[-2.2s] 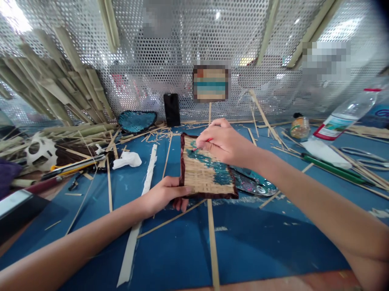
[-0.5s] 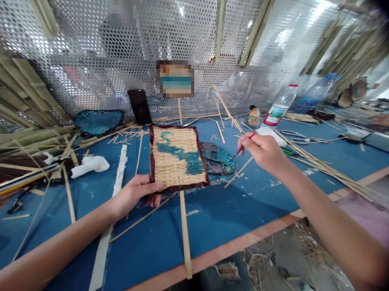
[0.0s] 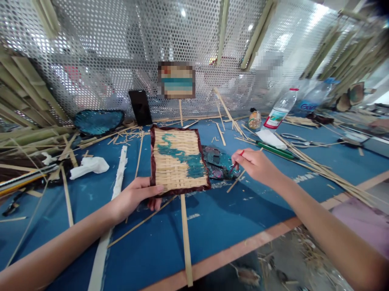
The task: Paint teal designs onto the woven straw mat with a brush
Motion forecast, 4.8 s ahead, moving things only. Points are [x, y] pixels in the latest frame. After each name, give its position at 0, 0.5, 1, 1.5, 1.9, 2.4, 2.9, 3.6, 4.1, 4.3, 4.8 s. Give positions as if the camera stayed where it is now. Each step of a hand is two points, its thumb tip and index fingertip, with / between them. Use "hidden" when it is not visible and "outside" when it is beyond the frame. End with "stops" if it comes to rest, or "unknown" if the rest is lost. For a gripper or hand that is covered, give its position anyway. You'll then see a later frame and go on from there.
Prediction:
square woven straw fan with winding teal design: [179, 160] [179, 161] [179, 162] [180, 162] [179, 161] [180, 162] [182, 166] stops
thin red paintbrush: [238, 158] [237, 163] [249, 162] [245, 158] [240, 161] [247, 144] [179, 135] [180, 137] [180, 139] [184, 139] [252, 117]
right hand: [233, 154]/[236, 166] [232, 155]/[237, 169] [245, 153]/[245, 165] [241, 151]/[243, 164] [239, 157]/[239, 169] [244, 138]/[239, 150] [172, 129]/[175, 142] [177, 133]/[176, 144] [177, 137]/[178, 146] [179, 134]/[181, 144] [252, 110]/[243, 125]

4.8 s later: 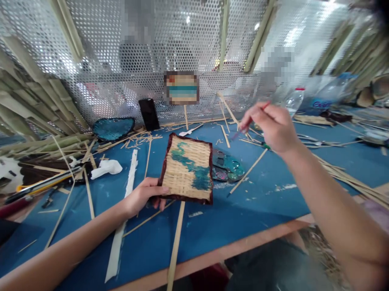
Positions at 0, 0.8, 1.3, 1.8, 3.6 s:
thin red paintbrush: [249, 122] [243, 138] [180, 144] [182, 140] [230, 126]
right hand: [248, 116]/[241, 129] [239, 130]/[238, 142] [176, 138]/[179, 147] [178, 139]/[180, 147] [223, 123]/[224, 135]

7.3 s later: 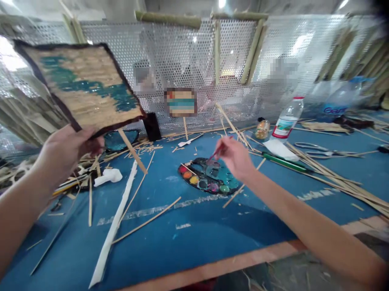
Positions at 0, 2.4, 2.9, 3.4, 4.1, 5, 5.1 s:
square woven straw fan with winding teal design: [85, 87] [150, 106] stops
thin red paintbrush: [216, 152] [225, 150] [222, 153] [225, 147] [223, 151] stops
rounded blue woven mat with dark rim: [120, 140] [120, 140] [120, 140] [120, 140] [101, 127] [143, 180] [143, 180]

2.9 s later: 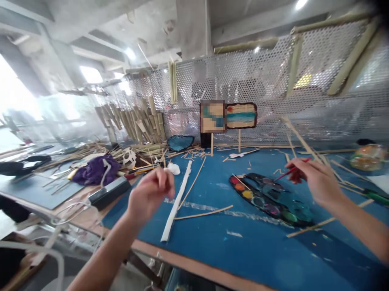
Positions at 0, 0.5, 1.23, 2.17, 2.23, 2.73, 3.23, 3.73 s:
square woven straw fan with winding teal design: [213, 117] [213, 117] [213, 117] [215, 114] [214, 116] [217, 147] [221, 218] [220, 221]
thin red paintbrush: [291, 171] [296, 165] [292, 170] [289, 168] [289, 169] [291, 164] [251, 197] [247, 201]
rounded blue woven mat with dark rim: [181, 143] [181, 143] [177, 130] [197, 177] stops
right hand: [291, 160]/[287, 167] [295, 155]/[290, 163] [294, 157]/[289, 165] [291, 157]/[286, 167] [291, 157]/[285, 168] [294, 155]/[288, 163] [253, 194]/[246, 201] [247, 199]/[242, 205]

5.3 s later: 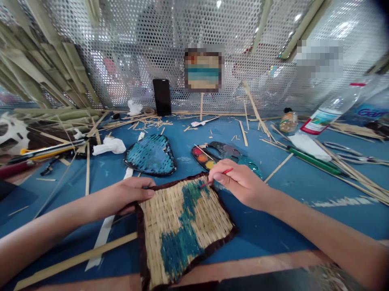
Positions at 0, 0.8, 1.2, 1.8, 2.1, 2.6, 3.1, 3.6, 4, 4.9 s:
square woven straw fan with winding teal design: [182, 226] [182, 214] [183, 214] [184, 223] [186, 223] [185, 224] [181, 225] [182, 222] [179, 234] [186, 229]
thin red paintbrush: [217, 178] [219, 174] [218, 172] [223, 177] [221, 175] [219, 176] [215, 181] [216, 179] [213, 180] [217, 187]
left hand: [158, 193]/[151, 200] [157, 193]/[150, 198] [155, 193]/[149, 199] [158, 192]/[151, 199] [159, 193]/[152, 200] [155, 194]/[150, 200] [149, 196]/[144, 201] [149, 196]/[145, 201] [151, 198]/[148, 202] [159, 195]/[157, 198]
right hand: [215, 175]/[211, 184] [216, 171]/[213, 184] [216, 167]/[215, 180] [219, 172]/[219, 184] [219, 173]/[216, 183] [218, 170]/[216, 182] [214, 176]/[211, 187] [215, 180]/[211, 187] [210, 176]/[210, 188] [213, 183]/[210, 189]

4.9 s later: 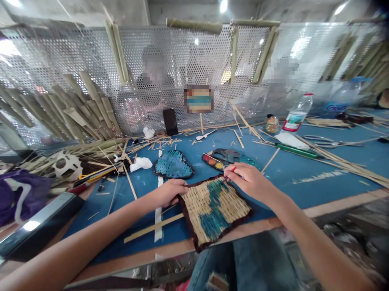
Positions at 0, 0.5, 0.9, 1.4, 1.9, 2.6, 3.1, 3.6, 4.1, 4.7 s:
thin red paintbrush: [229, 174] [218, 184] [222, 181] [222, 184] [220, 186] [223, 183] [238, 179] [257, 150] [258, 149] [255, 149]
right hand: [226, 171]/[224, 177] [216, 181]/[214, 188] [218, 180]/[215, 187] [219, 182]/[215, 189] [216, 186]/[212, 189] [221, 183]/[216, 185] [237, 173]/[232, 177] [256, 144]/[257, 153] [255, 144]/[258, 153] [254, 144]/[254, 151]

